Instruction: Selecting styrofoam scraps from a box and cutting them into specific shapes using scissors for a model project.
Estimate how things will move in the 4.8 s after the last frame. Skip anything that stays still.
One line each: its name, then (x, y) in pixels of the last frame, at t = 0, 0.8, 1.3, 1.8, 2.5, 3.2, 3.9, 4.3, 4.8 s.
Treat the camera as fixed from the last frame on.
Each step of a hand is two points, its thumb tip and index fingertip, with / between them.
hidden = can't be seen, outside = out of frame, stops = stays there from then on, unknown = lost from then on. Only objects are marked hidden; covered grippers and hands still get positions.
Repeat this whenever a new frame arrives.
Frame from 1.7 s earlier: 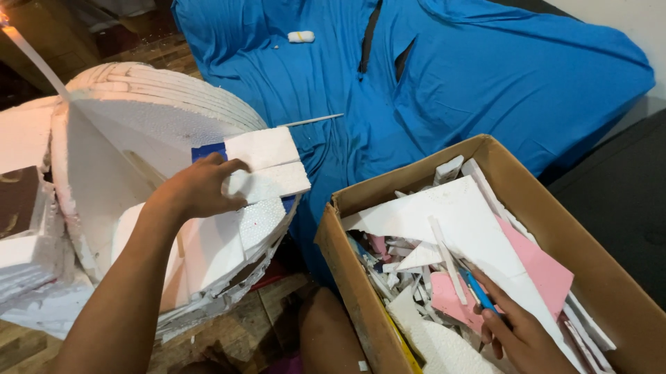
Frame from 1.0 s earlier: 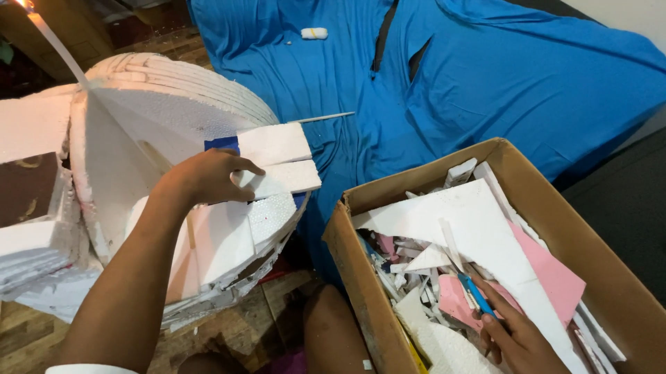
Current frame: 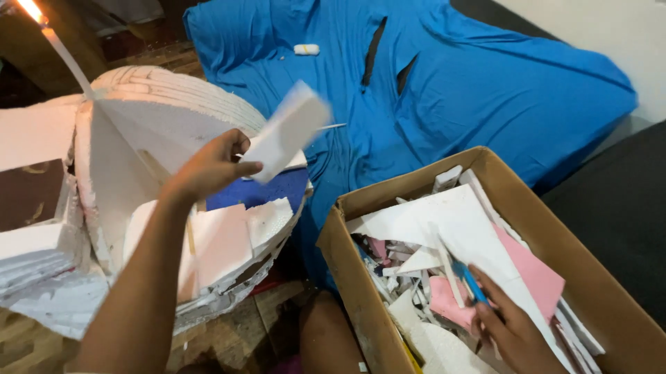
long white styrofoam piece: (285, 131) (311, 206) (318, 222) (324, 222) (325, 219) (346, 207) (411, 201) (355, 203) (283, 172)
blue utility knife: (469, 280) (367, 265) (365, 283) (359, 286) (352, 284) (376, 280) (479, 278) (421, 166) (340, 153)
left hand: (256, 169)/(248, 157) (338, 240)/(332, 218) (346, 251)/(340, 237) (341, 251)/(333, 233) (342, 251)/(330, 228) (364, 238)/(354, 218) (426, 232)/(411, 205) (331, 227)/(336, 195) (254, 171)/(248, 158)
right hand: (480, 306)/(471, 271) (388, 311)/(375, 251) (388, 329)/(372, 260) (383, 337)/(370, 270) (370, 329)/(362, 267) (395, 327)/(384, 266) (485, 323)/(480, 271) (405, 182)/(407, 175) (318, 160)/(328, 166)

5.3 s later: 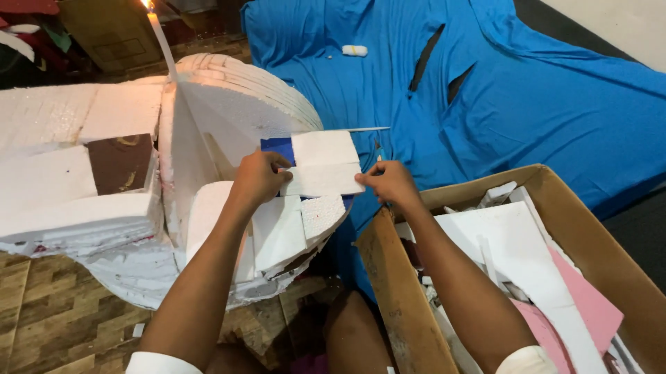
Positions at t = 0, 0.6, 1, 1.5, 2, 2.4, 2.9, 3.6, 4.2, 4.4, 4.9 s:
long white styrofoam piece: (321, 180) (317, 181) (318, 182) (321, 180) (311, 180) (317, 180) (321, 179) (323, 178) (327, 177) (332, 178) (338, 176)
left hand: (287, 177)/(287, 166) (288, 185)/(278, 171) (298, 188)/(301, 169) (302, 189)/(304, 170) (274, 178)/(271, 160) (285, 186)/(280, 170) (297, 188)/(284, 171) (305, 187)/(305, 169) (322, 179)/(328, 164) (334, 188)/(341, 177) (332, 181)/(334, 180)
right hand: (359, 176)/(366, 181) (354, 181)/(359, 187) (355, 185)/(357, 188) (368, 173)/(366, 169) (351, 181)/(357, 182) (356, 182)/(360, 185) (359, 183)/(362, 185) (355, 181)/(362, 187) (352, 180)/(362, 187) (354, 180)/(362, 184) (376, 172)/(367, 178)

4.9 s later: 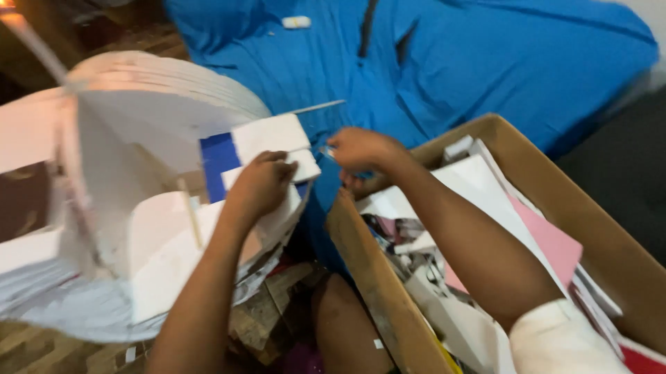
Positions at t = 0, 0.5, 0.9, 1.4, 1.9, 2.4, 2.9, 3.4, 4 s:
blue utility knife: (335, 156) (340, 154) (347, 177) (336, 170) (335, 176) (332, 175) (327, 176) (323, 177) (320, 175)
right hand: (335, 156)/(328, 164) (350, 161)/(339, 148) (336, 157)/(331, 171) (323, 157)/(326, 167) (325, 162)/(320, 175) (321, 157)/(319, 169) (323, 165)/(318, 176) stops

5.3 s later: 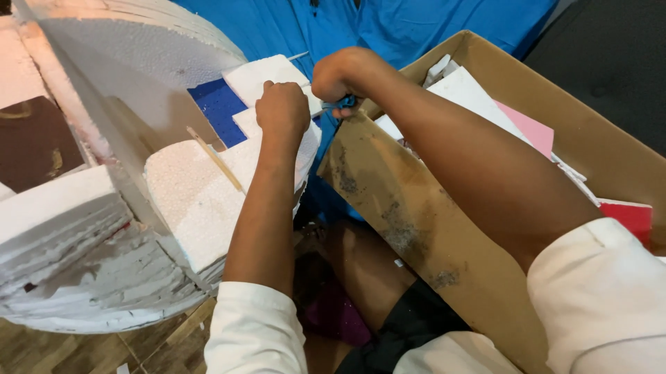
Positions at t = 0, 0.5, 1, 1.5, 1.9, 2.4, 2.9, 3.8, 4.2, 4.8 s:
long white styrofoam piece: (310, 102) (310, 101) (311, 100) (312, 102) (299, 97) (336, 54) (489, 76) (325, 79) (279, 106) (278, 104)
blue utility knife: (340, 103) (344, 107) (349, 112) (369, 100) (373, 68) (379, 20) (531, 50) (373, 35) (319, 65) (321, 65)
left hand: (294, 102)/(295, 108) (302, 98)/(297, 107) (304, 96)/(296, 103) (304, 96)/(294, 103) (299, 98)/(281, 72) (364, 63)/(321, 30) (517, 71)/(480, 55) (302, 90)/(292, 50) (264, 116)/(254, 84) (263, 117)/(250, 97)
right hand: (338, 92)/(333, 106) (342, 96)/(333, 107) (342, 105)/(336, 114) (363, 86)/(366, 95) (316, 97)/(334, 97) (378, 60)/(370, 58) (524, 93)/(508, 89) (361, 58)/(359, 64) (303, 84)/(307, 89) (312, 90)/(312, 93)

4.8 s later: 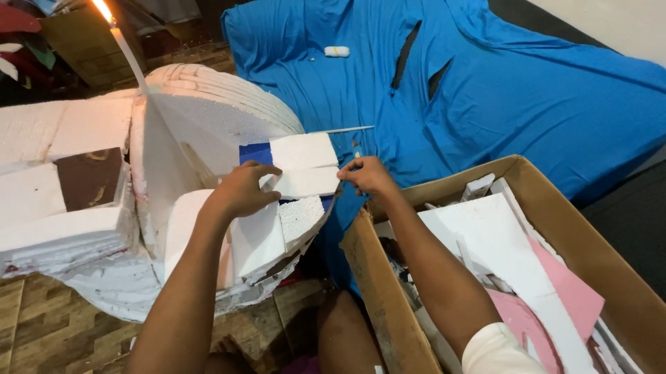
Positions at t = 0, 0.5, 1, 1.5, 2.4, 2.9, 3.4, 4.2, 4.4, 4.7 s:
long white styrofoam piece: (302, 183) (302, 183) (302, 184) (313, 181) (318, 179) (318, 181) (310, 186) (318, 184) stops
blue utility knife: (357, 154) (357, 154) (355, 155) (352, 159) (353, 158) (360, 159) (441, 175) (531, 271) (525, 274) (533, 288)
left hand: (277, 195)/(277, 174) (276, 196)/(278, 174) (278, 197)/(273, 177) (311, 197)/(308, 178) (316, 193)/(312, 180) (318, 193)/(309, 185) (292, 183)/(296, 172) (327, 192)/(309, 177) stops
right hand: (341, 175)/(343, 175) (341, 175)/(342, 175) (340, 175)/(344, 181) (337, 173)/(342, 181) (343, 165)/(344, 166) (361, 158)/(362, 144) (441, 197)/(450, 152) (537, 292)/(537, 262) (535, 299)/(532, 270) (532, 311)/(535, 276)

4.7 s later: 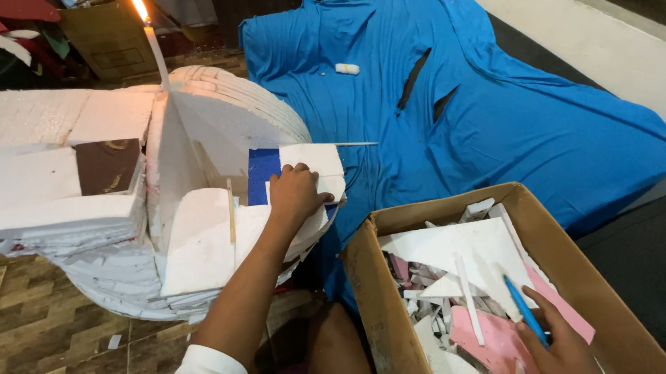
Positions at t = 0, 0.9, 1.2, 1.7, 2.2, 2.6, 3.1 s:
long white styrofoam piece: (324, 188) (301, 191) (301, 191) (324, 184) (322, 187) (328, 188) (364, 197)
blue utility knife: (521, 303) (498, 311) (495, 317) (481, 317) (453, 335) stops
left hand: (331, 197)/(314, 178) (400, 306)/(390, 268) (354, 300)/(352, 276) (317, 193)/(320, 179) (331, 201)/(322, 177) (338, 202)/(324, 177) (358, 238)/(344, 183)
right hand: (520, 325)/(523, 292) (488, 334)/(506, 309) (489, 334)/(503, 314) (476, 336)/(486, 310) (481, 329)/(492, 306) (507, 324)/(519, 303) (488, 323)/(493, 301)

